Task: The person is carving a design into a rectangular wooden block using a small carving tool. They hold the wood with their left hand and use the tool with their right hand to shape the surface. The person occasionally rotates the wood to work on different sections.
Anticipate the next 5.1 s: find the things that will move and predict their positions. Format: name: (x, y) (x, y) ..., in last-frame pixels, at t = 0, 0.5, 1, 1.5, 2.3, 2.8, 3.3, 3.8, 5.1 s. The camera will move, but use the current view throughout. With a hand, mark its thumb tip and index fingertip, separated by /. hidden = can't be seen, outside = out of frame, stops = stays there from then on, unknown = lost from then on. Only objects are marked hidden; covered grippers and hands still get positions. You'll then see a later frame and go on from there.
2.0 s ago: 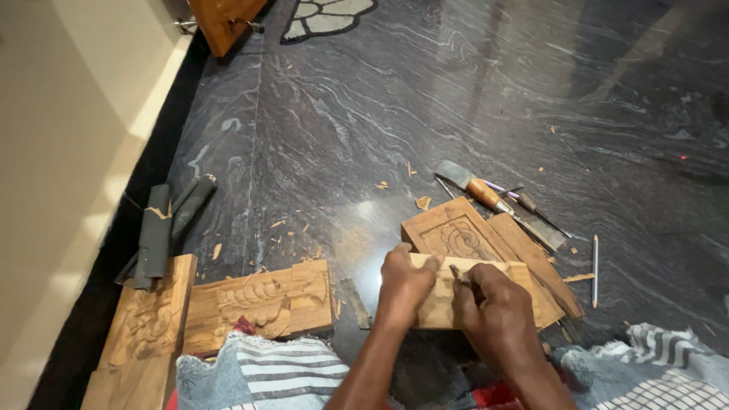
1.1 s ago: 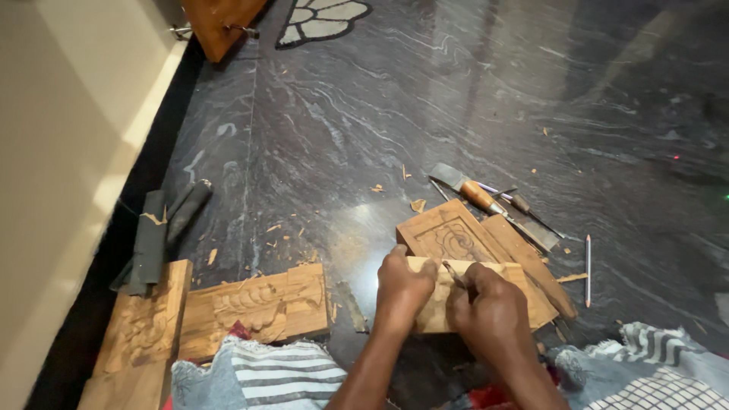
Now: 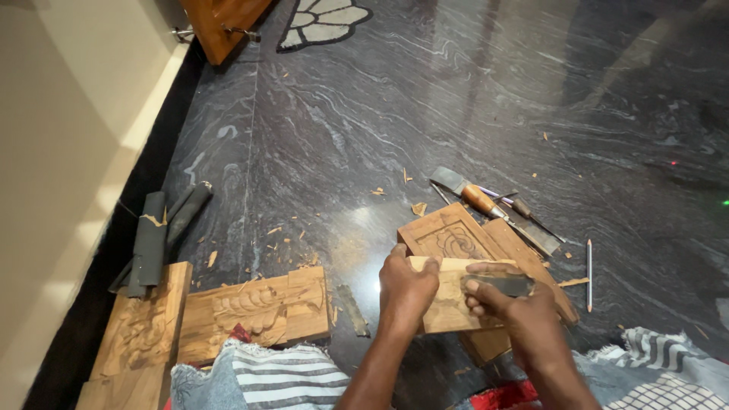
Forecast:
light carved wooden block: (465, 295) (463, 294) (463, 296) (462, 295) (460, 296) (461, 298) (461, 300) (460, 298) (453, 317)
small folded dark sandpaper: (505, 286) (482, 287) (479, 291) (476, 289) (479, 294) (476, 297) stops
left hand: (436, 258)/(422, 252) (437, 259)/(419, 253) (436, 259)/(416, 257) (435, 262)/(414, 255) (432, 263)/(416, 271) (432, 264)/(417, 270) (432, 266)/(414, 271) (433, 264)/(417, 270) (429, 276)/(428, 273)
right hand: (472, 285)/(471, 270) (463, 292)/(466, 288) (461, 288)/(462, 282) (464, 286)/(465, 280) (462, 288)/(463, 285) (460, 288)/(460, 285) (462, 292)/(463, 288) (460, 291)/(462, 286) (446, 301)/(445, 302)

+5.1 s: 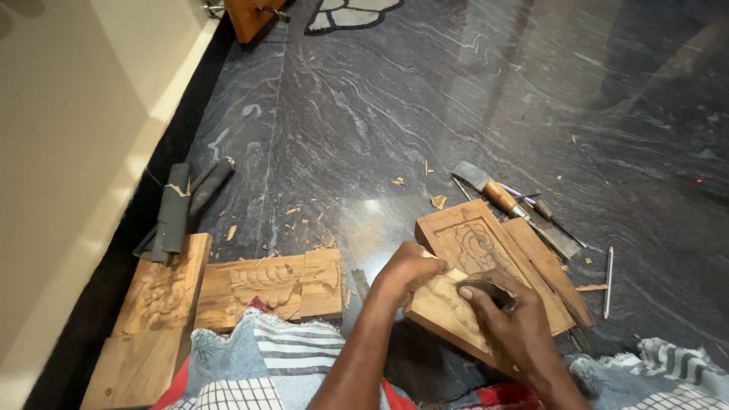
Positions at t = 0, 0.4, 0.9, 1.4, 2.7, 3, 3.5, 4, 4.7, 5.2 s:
light carved wooden block: (467, 310) (468, 312) (465, 315) (471, 310) (471, 306) (469, 303) (472, 299) (470, 290) (472, 289) (471, 283)
small folded dark sandpaper: (490, 292) (480, 293) (483, 304) (486, 302) (516, 286) (488, 290) (479, 290) (505, 285) (496, 290) (495, 284)
left hand: (446, 267)/(444, 264) (446, 268)/(447, 265) (443, 267)/(444, 269) (447, 265)/(449, 264) (444, 263)/(442, 263) (445, 263)/(444, 263) (444, 260)/(439, 260) (442, 250)/(432, 246) stops
right hand: (464, 293)/(462, 293) (463, 291)/(467, 284) (465, 294)/(468, 289) (468, 290)/(471, 286) (494, 282)/(491, 281) (463, 287)/(462, 288) (463, 287)/(468, 282) (477, 282)/(479, 267) (471, 283)/(477, 276) (475, 280)/(479, 276)

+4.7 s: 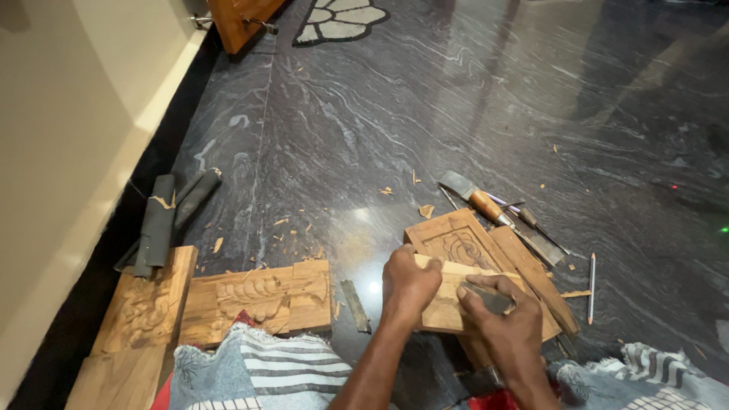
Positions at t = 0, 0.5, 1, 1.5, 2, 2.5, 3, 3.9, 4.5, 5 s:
small folded dark sandpaper: (489, 298) (487, 292) (482, 292) (494, 295) (480, 296) (476, 299) (533, 292) (480, 302) (485, 293) (476, 291)
right hand: (464, 292)/(469, 285) (468, 289)/(471, 285) (469, 282)/(472, 277) (465, 289)/(469, 286) (461, 283)/(467, 286) (461, 286)/(468, 291) (502, 277)/(505, 277) (460, 287)/(469, 288) stops

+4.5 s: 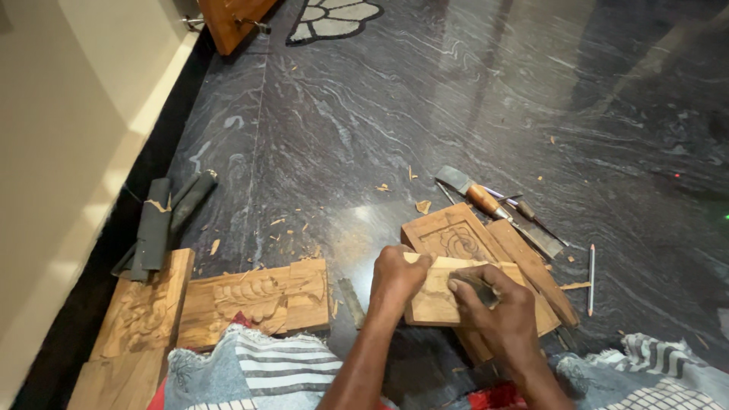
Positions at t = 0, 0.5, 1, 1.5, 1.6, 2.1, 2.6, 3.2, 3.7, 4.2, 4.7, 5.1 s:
light carved wooden block: (460, 292) (460, 294) (460, 295) (457, 281) (459, 280) (461, 281) (459, 282) (458, 283) (461, 280) (455, 287) (467, 274) (460, 318)
small folded dark sandpaper: (478, 289) (469, 287) (470, 288) (506, 289) (488, 291) (479, 295) (517, 286) (475, 288) (493, 287) (498, 278) (516, 274) (505, 278)
left hand: (431, 257)/(415, 256) (431, 259)/(417, 261) (432, 260)/(415, 259) (427, 244)/(414, 244) (428, 244)/(417, 246) (430, 244)/(416, 243) (426, 246)/(415, 245) (421, 249)/(408, 255) (424, 252)/(421, 268) (415, 239)/(421, 244) (440, 238)/(442, 217) (433, 235)/(446, 229)
right hand: (457, 283)/(462, 280) (454, 284)/(462, 281) (451, 281)/(456, 275) (476, 282)/(474, 278) (462, 286)/(463, 282) (458, 282)/(458, 285) (484, 275)/(487, 272) (446, 288)/(449, 280) (471, 284)/(473, 282) (485, 272)/(497, 270) (498, 268)/(507, 265) (477, 278)/(478, 280)

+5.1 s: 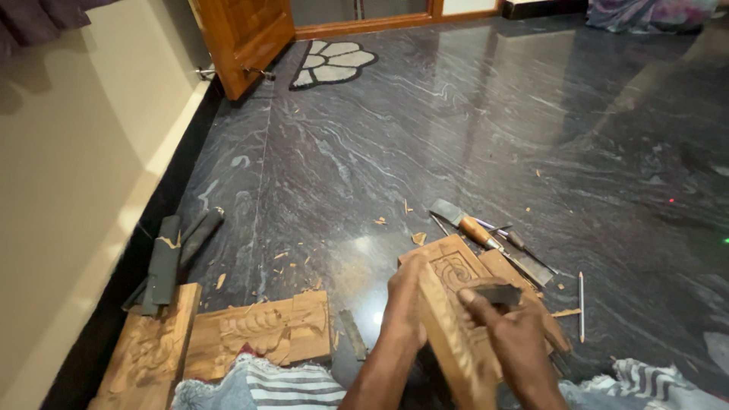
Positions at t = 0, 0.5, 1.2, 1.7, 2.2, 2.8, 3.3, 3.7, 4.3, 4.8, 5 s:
light carved wooden block: (453, 336) (443, 348) (444, 348) (447, 348) (446, 351) (452, 355) (447, 355) (454, 349) (446, 347) (449, 352) (448, 355)
small folded dark sandpaper: (494, 295) (471, 299) (464, 305) (458, 304) (458, 309) (468, 318) (460, 323) (466, 308) (491, 296) (460, 307) (462, 320)
left hand: (425, 257)/(438, 251) (420, 255)/(425, 251) (426, 270)/(432, 257) (424, 271)/(434, 260) (429, 270)/(437, 263) (433, 276)/(442, 273) (433, 277)/(441, 271) (430, 274)/(439, 271) (420, 259)/(437, 263) (425, 273)/(439, 269) (429, 274)/(443, 270)
right hand: (467, 296)/(469, 298) (444, 307)/(448, 322) (444, 296)/(452, 295) (443, 301)/(454, 306) (446, 305)/(452, 303) (448, 311)/(456, 313) (449, 313)/(456, 313) (451, 308)/(458, 302) (466, 301)/(468, 306) (446, 302)/(453, 300) (444, 306)/(452, 307)

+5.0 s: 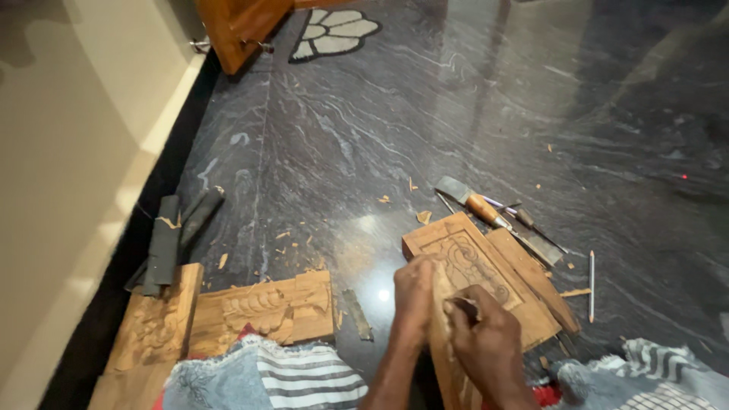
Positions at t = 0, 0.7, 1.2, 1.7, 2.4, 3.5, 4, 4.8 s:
small folded dark sandpaper: (465, 307) (462, 295) (506, 276) (462, 292) (472, 301) (469, 310) (467, 314) (458, 297)
right hand: (447, 293)/(455, 294) (445, 292)/(458, 299) (484, 277)/(485, 286) (445, 299)/(452, 298) (441, 297)/(448, 302) (436, 296)/(445, 309) (440, 299)/(446, 306) (444, 300)/(448, 304)

